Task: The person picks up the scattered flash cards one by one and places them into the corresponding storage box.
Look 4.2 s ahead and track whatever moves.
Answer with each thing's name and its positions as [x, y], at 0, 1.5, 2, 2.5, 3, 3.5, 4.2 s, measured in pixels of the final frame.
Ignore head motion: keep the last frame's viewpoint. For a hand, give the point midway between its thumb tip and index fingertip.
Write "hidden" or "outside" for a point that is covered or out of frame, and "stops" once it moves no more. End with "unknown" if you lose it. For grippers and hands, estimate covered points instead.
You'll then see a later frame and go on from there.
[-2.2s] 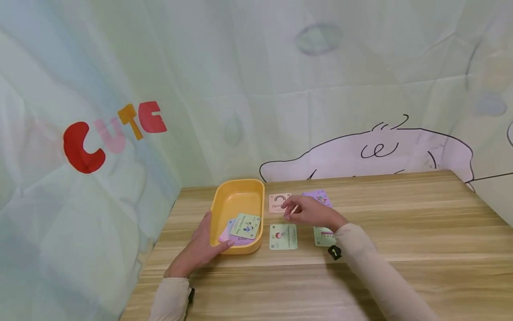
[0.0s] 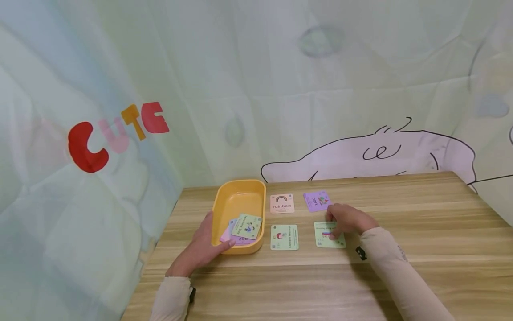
green flash card with a building picture: [329, 235] [330, 234] [330, 233] [330, 231] [330, 229] [328, 225] [323, 218]
right hand: [319, 229] [319, 229] [318, 225] [317, 222] [317, 220] [317, 215] [312, 208]

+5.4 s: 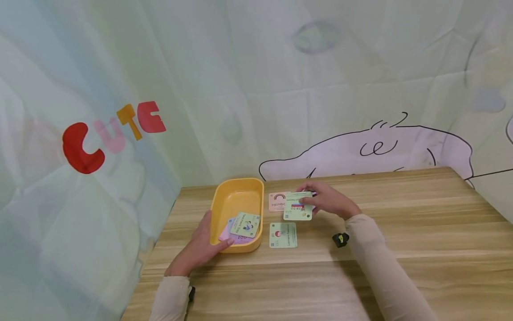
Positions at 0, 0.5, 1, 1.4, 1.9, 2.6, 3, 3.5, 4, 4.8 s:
green flash card with a building picture: [298, 206] [285, 206] [277, 206] [272, 206] [266, 208] [260, 211] [256, 212] [250, 210] stops
right hand: [287, 197] [275, 197] [267, 197] [262, 197] [256, 199] [250, 202] [247, 203] [242, 201] stops

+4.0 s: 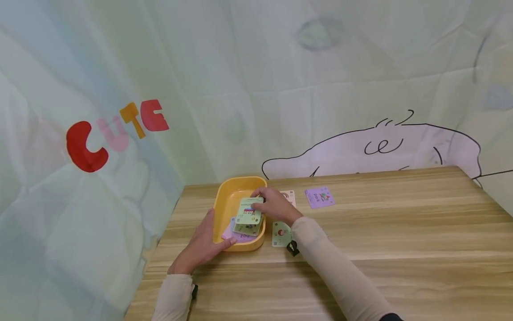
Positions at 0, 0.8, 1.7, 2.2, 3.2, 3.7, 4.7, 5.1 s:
right hand: [241, 202] [242, 202] [242, 201] [243, 202] [242, 202] [241, 201] [261, 194] [294, 183]

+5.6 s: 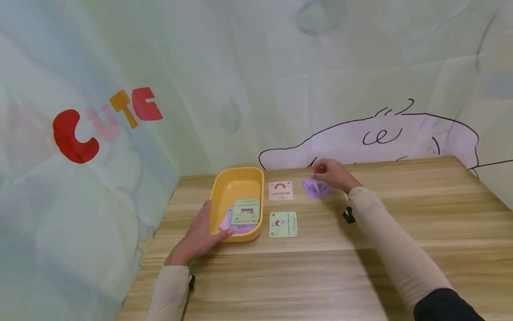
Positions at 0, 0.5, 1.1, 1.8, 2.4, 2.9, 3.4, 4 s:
right hand: [302, 173] [303, 178] [305, 185] [306, 186] [307, 185] stops

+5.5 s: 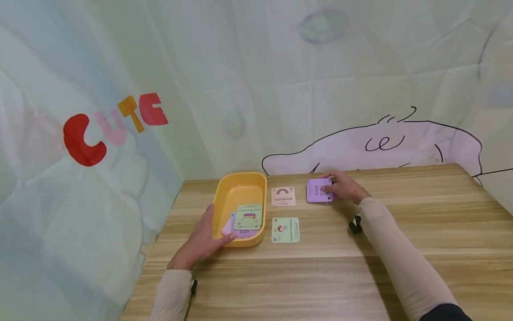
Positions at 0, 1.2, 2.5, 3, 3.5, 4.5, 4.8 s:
purple flash card: [320, 190] [314, 188] [296, 193] [283, 197] [278, 198] [256, 205] [250, 208]
right hand: [311, 184] [305, 182] [287, 186] [274, 189] [269, 190] [247, 197] [242, 200]

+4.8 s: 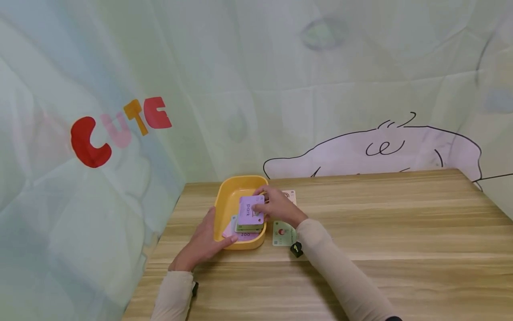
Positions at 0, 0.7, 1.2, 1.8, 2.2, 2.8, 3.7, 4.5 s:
purple flash card: [252, 210] [251, 210] [250, 211] [250, 220] stops
right hand: [244, 202] [245, 202] [244, 203] [243, 203] [243, 204] [243, 206] [249, 206] [265, 209]

